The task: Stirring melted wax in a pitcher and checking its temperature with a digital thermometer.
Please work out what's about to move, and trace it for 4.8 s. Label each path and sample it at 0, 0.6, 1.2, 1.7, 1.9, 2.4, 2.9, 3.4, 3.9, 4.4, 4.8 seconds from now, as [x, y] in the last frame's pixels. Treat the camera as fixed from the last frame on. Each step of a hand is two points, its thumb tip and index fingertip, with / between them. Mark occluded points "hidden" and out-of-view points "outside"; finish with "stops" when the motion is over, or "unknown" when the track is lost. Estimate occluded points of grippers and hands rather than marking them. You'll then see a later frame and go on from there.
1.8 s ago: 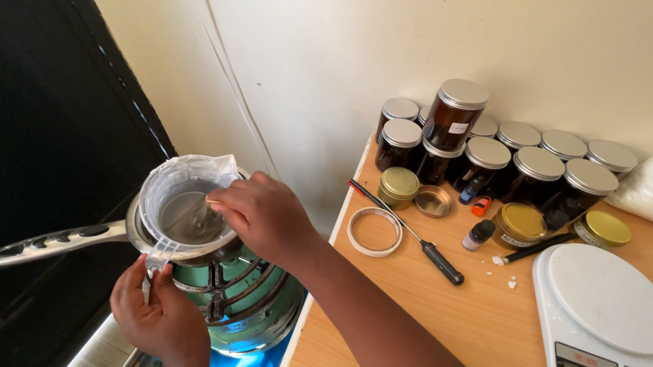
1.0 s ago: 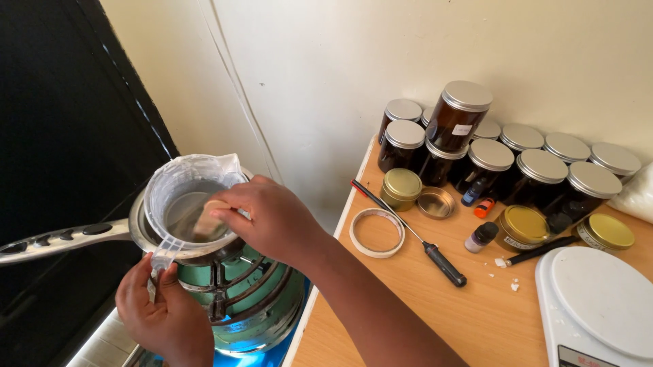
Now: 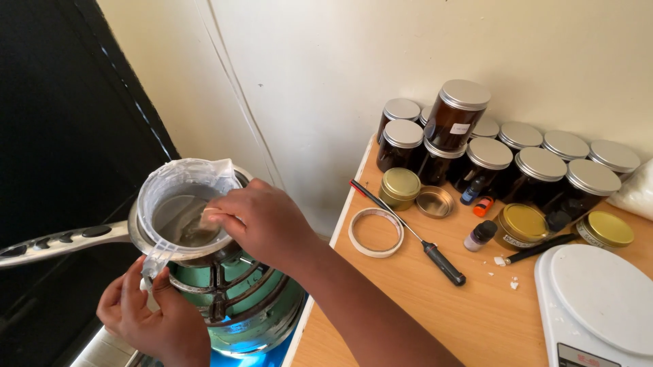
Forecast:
flat wooden stirring stick: [207, 218] [201, 225] [197, 226] [204, 200] [206, 210] [200, 215] [216, 226] [216, 237] [218, 232] [216, 234] [219, 228]
left hand: [158, 273]/[143, 260] [164, 275]/[149, 259] [158, 281]/[146, 262] [158, 281]/[143, 263] [160, 277]/[142, 265] [161, 278]/[138, 262] [159, 275]/[142, 263] [170, 269]/[151, 257] stops
right hand: [211, 217]/[205, 212] [208, 224]/[203, 220] [206, 223]/[212, 229] [216, 204]/[208, 199] [214, 211]/[210, 209] [213, 212]/[209, 210] [222, 225]/[215, 213] [223, 246]/[217, 236] [221, 242]/[216, 227] [222, 239]/[218, 227] [223, 236]/[218, 223]

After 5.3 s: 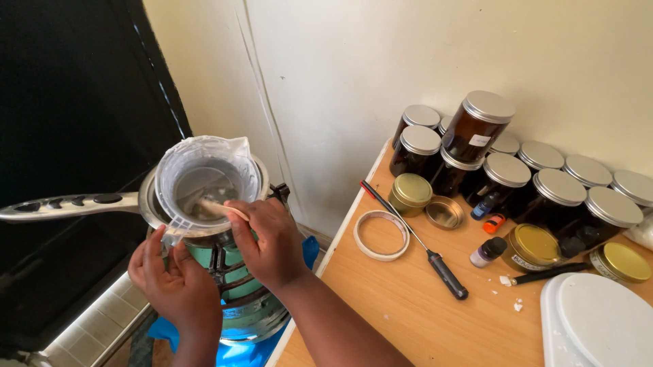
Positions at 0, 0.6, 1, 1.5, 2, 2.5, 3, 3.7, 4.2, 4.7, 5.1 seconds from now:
flat wooden stirring stick: [225, 210] [231, 206] [233, 207] [235, 210] [230, 194] [232, 204] [225, 205] [226, 206] [229, 201] [234, 189] [226, 205]
right hand: [232, 217]/[226, 204] [238, 214]/[231, 202] [242, 212]/[236, 204] [242, 214]/[237, 205] [247, 212]/[237, 197] [241, 212]/[237, 201] [235, 215]/[229, 203] [234, 214]/[231, 204] [239, 212]/[234, 201] [247, 209]/[240, 195] [238, 213]/[233, 202]

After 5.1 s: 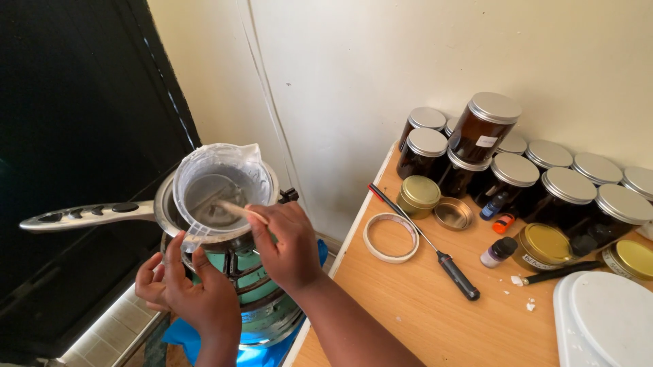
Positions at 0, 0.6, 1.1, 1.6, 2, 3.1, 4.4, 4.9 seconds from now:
clear plastic measuring pitcher: [221, 190] [222, 189] [221, 189] [221, 190] [222, 190] [221, 190] [208, 192] [204, 193]
flat wooden stirring stick: [239, 211] [241, 216] [246, 198] [250, 202] [248, 198] [249, 202] [177, 197] [177, 197]
left hand: [196, 252]/[188, 238] [198, 252]/[188, 237] [198, 253]/[188, 238] [198, 253]/[188, 238] [198, 253]/[188, 238] [200, 253]/[188, 237] [168, 243]/[161, 218] [171, 243]/[158, 226]
right hand: [251, 218]/[246, 208] [250, 221]/[244, 212] [259, 215]/[251, 202] [259, 213]/[253, 203] [256, 215]/[250, 204] [258, 214]/[253, 203] [256, 223]/[239, 190] [250, 228]/[232, 194]

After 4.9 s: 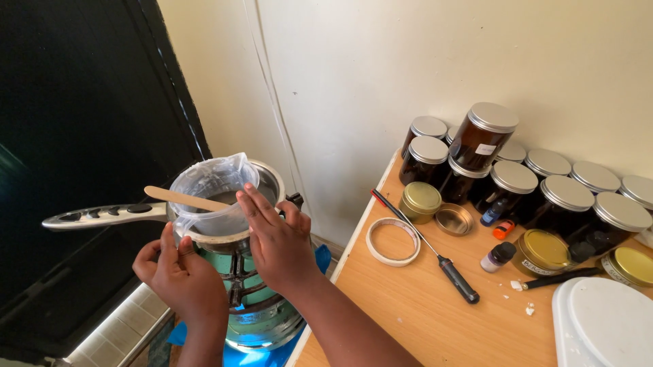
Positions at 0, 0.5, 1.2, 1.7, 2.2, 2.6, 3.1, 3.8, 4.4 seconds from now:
clear plastic measuring pitcher: [214, 195] [218, 196] [220, 196] [229, 193] stops
flat wooden stirring stick: [186, 199] [186, 199] [186, 199] [186, 199] [242, 212] [252, 209] [239, 205] [242, 215] [243, 211]
left hand: [181, 242]/[170, 226] [186, 249]/[178, 223] [190, 248]/[182, 226] [195, 255]/[192, 229] [200, 262]/[195, 235] [195, 262]/[190, 232] [188, 256]/[185, 229] [184, 260]/[183, 227] [184, 263]/[181, 227]
right hand: [257, 229]/[240, 196] [260, 227]/[246, 198] [258, 226]/[249, 200] [237, 242]/[254, 201] [246, 227]/[242, 212] [266, 211]/[259, 203] [259, 220]/[250, 209] stops

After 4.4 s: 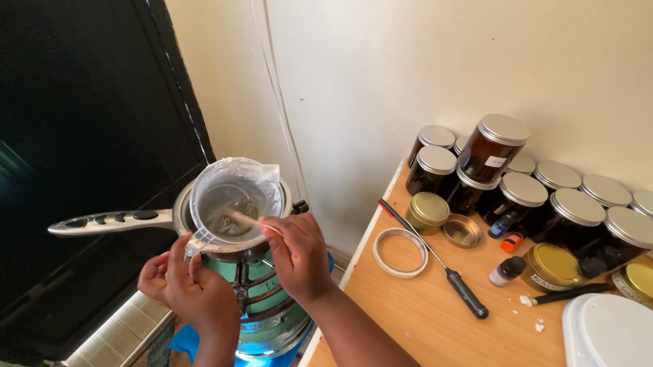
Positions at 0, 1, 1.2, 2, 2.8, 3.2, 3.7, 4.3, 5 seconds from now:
flat wooden stirring stick: [253, 221] [261, 217] [251, 230] [253, 224] [255, 223] [261, 214] [248, 225] [250, 231] [258, 207]
left hand: [191, 271]/[189, 235] [191, 270]/[189, 236] [190, 272]/[190, 236] [187, 275]/[149, 260] [218, 263]/[191, 255] [205, 260]/[190, 256] [193, 262]/[187, 243] stops

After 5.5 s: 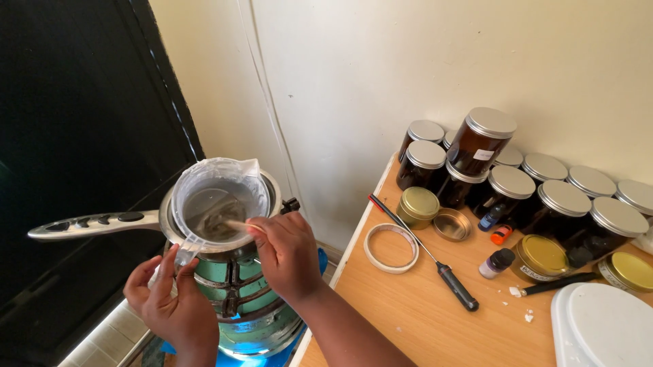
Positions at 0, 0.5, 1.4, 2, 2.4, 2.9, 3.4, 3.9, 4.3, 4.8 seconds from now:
flat wooden stirring stick: [240, 225] [237, 225] [234, 230] [249, 201] [241, 222] [233, 217] [249, 205] [242, 218] [247, 213] [244, 219]
right hand: [254, 229]/[248, 222] [250, 232]/[245, 224] [249, 233]/[244, 226] [277, 220]/[268, 208] [254, 230]/[250, 221] [251, 232]/[245, 221] [263, 225]/[254, 218] [255, 230]/[249, 221] [260, 226]/[254, 216] [255, 230]/[248, 220]

